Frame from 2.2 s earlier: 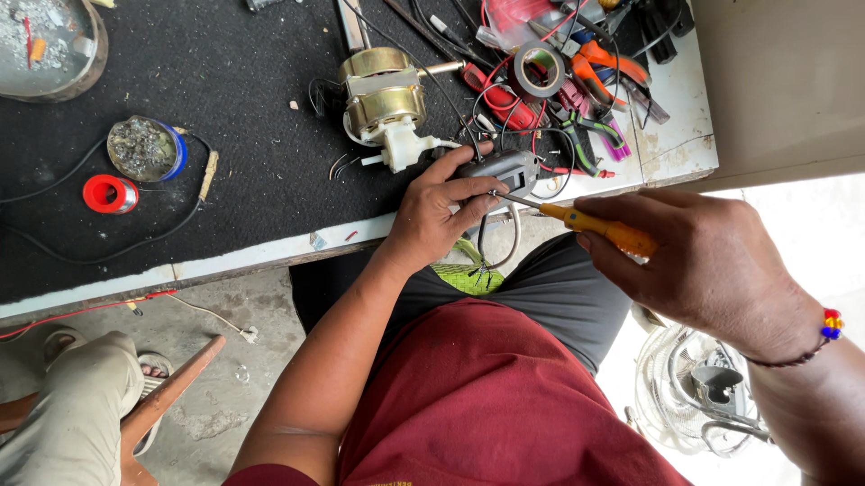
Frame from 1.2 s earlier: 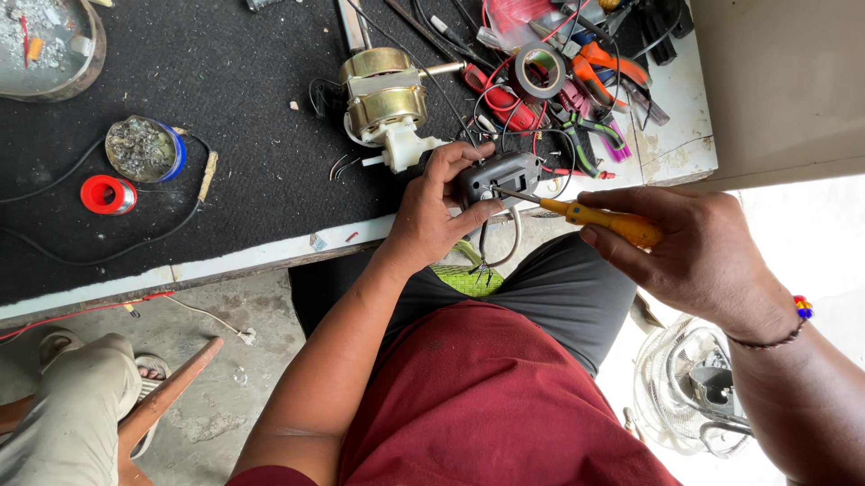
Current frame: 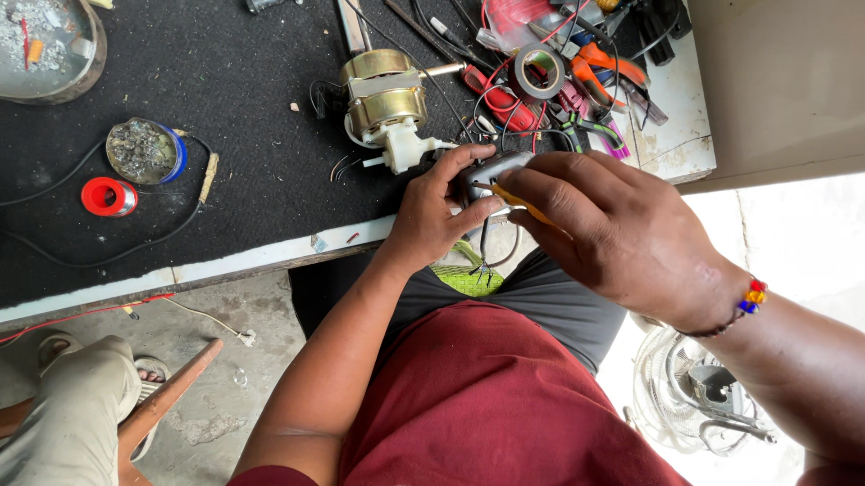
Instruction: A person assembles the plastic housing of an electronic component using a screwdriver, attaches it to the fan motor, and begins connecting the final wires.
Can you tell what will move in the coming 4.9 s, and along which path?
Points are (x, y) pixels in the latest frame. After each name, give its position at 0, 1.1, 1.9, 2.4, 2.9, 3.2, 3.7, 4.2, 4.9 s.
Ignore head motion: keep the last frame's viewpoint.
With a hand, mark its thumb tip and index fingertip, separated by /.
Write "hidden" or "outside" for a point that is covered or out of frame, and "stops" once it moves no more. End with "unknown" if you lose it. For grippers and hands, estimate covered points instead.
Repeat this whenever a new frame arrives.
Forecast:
yellow-handled screwdriver: (519, 201) (515, 178) (517, 165) (512, 169) (508, 165) (500, 164) (513, 159) (508, 151) (494, 178)
gray plastic switch housing: (495, 175) (491, 172) (492, 171) (488, 169) (486, 167) (481, 172) (484, 169) (480, 175) (469, 174)
left hand: (497, 202)/(492, 150) (493, 191)/(485, 148) (490, 186)/(483, 147) (490, 186)/(484, 147) (488, 187)/(483, 147) (486, 185)/(480, 143) (487, 183)/(483, 143) (488, 183)/(485, 147) (480, 185)/(480, 155)
right hand: (519, 216)/(507, 180) (513, 215)/(522, 131) (515, 191)/(522, 129) (506, 190)/(521, 128) (498, 184)/(510, 112) (498, 187)/(491, 135) (506, 190)/(527, 110) (496, 169)/(510, 113) (492, 202)/(475, 143)

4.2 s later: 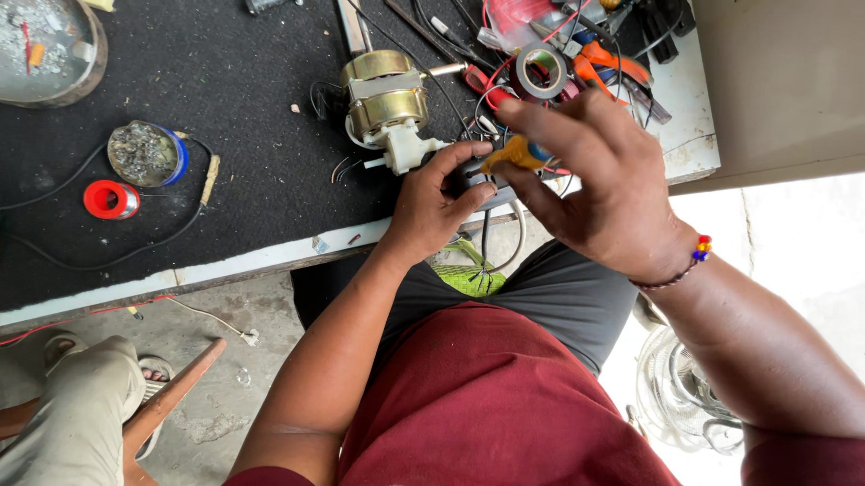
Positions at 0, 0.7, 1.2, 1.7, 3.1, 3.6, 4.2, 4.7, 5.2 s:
yellow-handled screwdriver: (512, 155) (499, 182) (508, 163) (498, 171) (541, 227) (525, 219) (527, 222) (576, 207) (675, 173)
gray plastic switch housing: (484, 177) (473, 176) (482, 176) (480, 175) (503, 170) stops
left hand: (492, 186)/(489, 149) (484, 187)/(484, 157) (487, 186)/(491, 149) (486, 187)/(489, 156) (494, 166)/(490, 136) (494, 168)/(487, 137) (497, 180)/(493, 143) (500, 199)/(497, 148) (498, 198)/(505, 154)
right hand: (500, 173)/(515, 117) (496, 206)/(480, 148) (498, 184)/(505, 121) (494, 195)/(479, 142) (507, 227)/(525, 220) (493, 211)/(501, 215) (497, 216)/(505, 217) (550, 212)/(550, 200) (700, 115)/(696, 130)

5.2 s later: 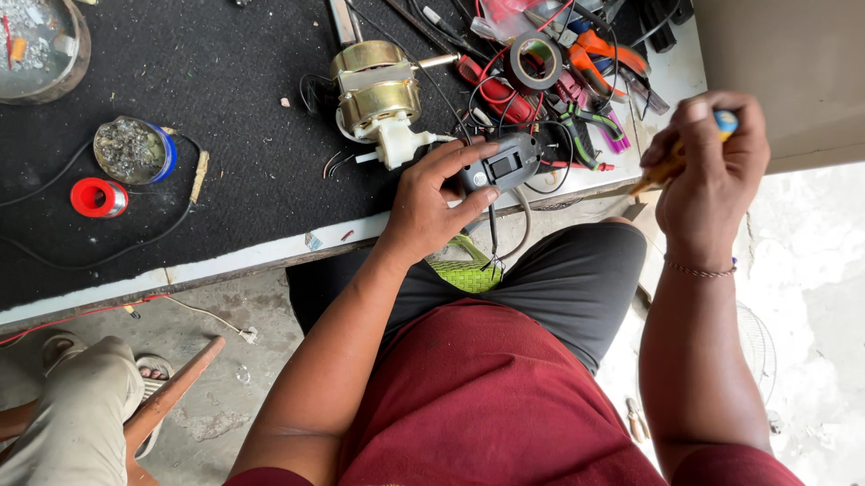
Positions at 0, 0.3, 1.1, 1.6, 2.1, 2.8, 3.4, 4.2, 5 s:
yellow-handled screwdriver: (669, 165) (641, 132) (634, 130) (582, 157) (562, 161) (565, 155) (577, 161) (569, 183) (527, 198)
left hand: (490, 192)/(496, 147) (485, 194)/(494, 145) (492, 196)/(492, 138) (495, 190)/(496, 153) (485, 179)/(497, 164) (486, 175)/(495, 159) (497, 208)/(495, 152) stops
right hand: (694, 105)/(689, 120) (702, 88)/(697, 103) (704, 90)/(696, 103) (664, 124)/(655, 124) (629, 128)/(620, 129) (590, 152)/(621, 122) (600, 161)/(637, 132) (583, 189)/(615, 160) (538, 221)/(537, 164)

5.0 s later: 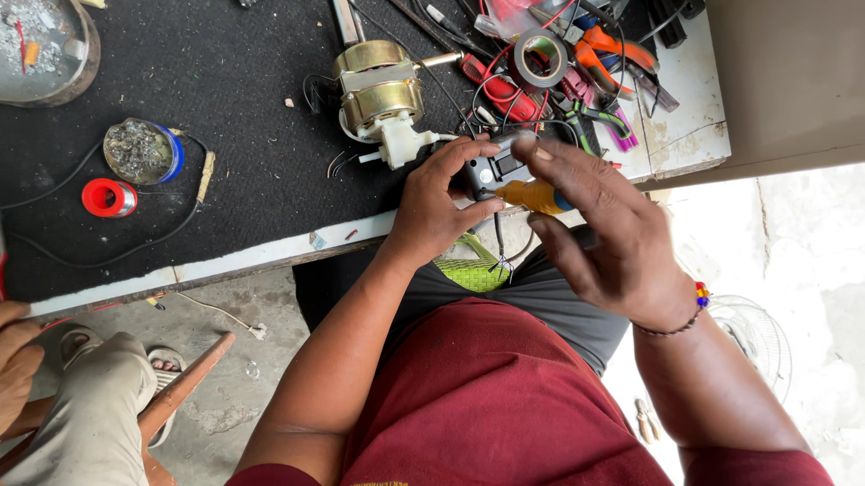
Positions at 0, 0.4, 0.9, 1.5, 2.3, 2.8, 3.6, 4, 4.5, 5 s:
yellow-handled screwdriver: (527, 196) (529, 199) (535, 186) (543, 181) (532, 190) (528, 191) (535, 193) (512, 205) stops
right hand: (539, 219)/(537, 161) (525, 220)/(541, 167) (532, 201)/(548, 140) (533, 202)/(561, 130) (524, 217)/(538, 147) (540, 219)/(534, 144) (522, 211)/(547, 151) (544, 218)/(543, 207) (519, 227)/(568, 215) (513, 237)/(562, 222)

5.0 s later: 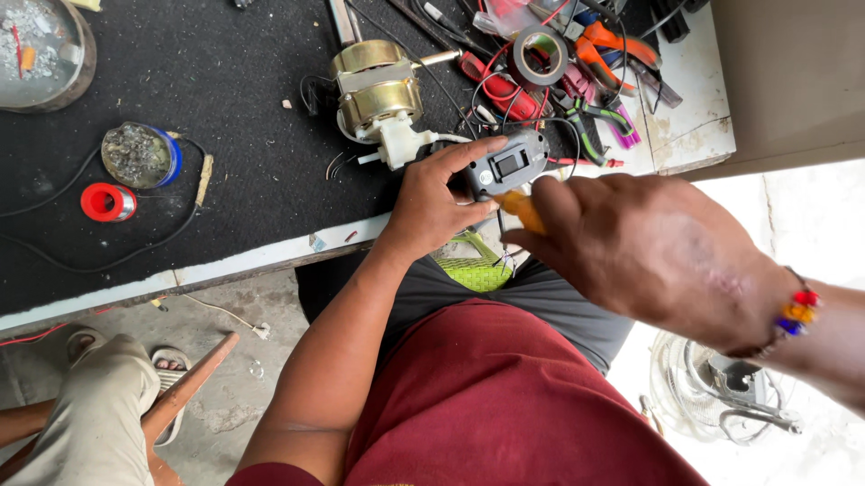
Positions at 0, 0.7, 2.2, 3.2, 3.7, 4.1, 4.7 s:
yellow-handled screwdriver: (519, 207) (529, 193) (693, 149) (538, 207) (550, 198) (585, 152) (576, 144)
gray plastic switch housing: (507, 163) (508, 163) (508, 158) (508, 158) (498, 172) (491, 183) (490, 179)
right hand: (515, 235)/(565, 219) (548, 195)/(560, 172) (686, 157)/(712, 120) (500, 205)/(510, 197) (512, 197)/(525, 165) (558, 149)/(563, 137) (556, 143)/(564, 130)

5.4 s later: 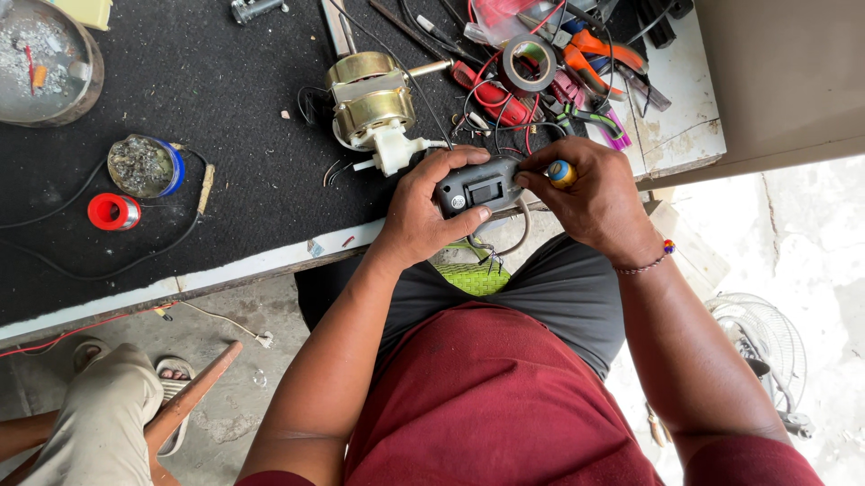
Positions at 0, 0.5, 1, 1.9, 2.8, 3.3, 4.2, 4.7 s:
yellow-handled screwdriver: (561, 175) (563, 185) (562, 191) (601, 164) (613, 165) (599, 162) (600, 163) (588, 161)
left hand: (490, 210)/(485, 156) (487, 209)/(481, 153) (489, 211)/(482, 154) (485, 208)/(477, 153) (481, 206)/(481, 158) (482, 206)/(481, 160) (493, 209)/(482, 168) (512, 200)/(499, 160)
right hand: (519, 176)/(525, 165) (522, 178)/(525, 168) (529, 174)/(529, 167) (554, 169)/(559, 159) (697, 136)/(630, 159) (660, 152)/(608, 140) (611, 165)/(631, 124) (606, 181)/(620, 105)

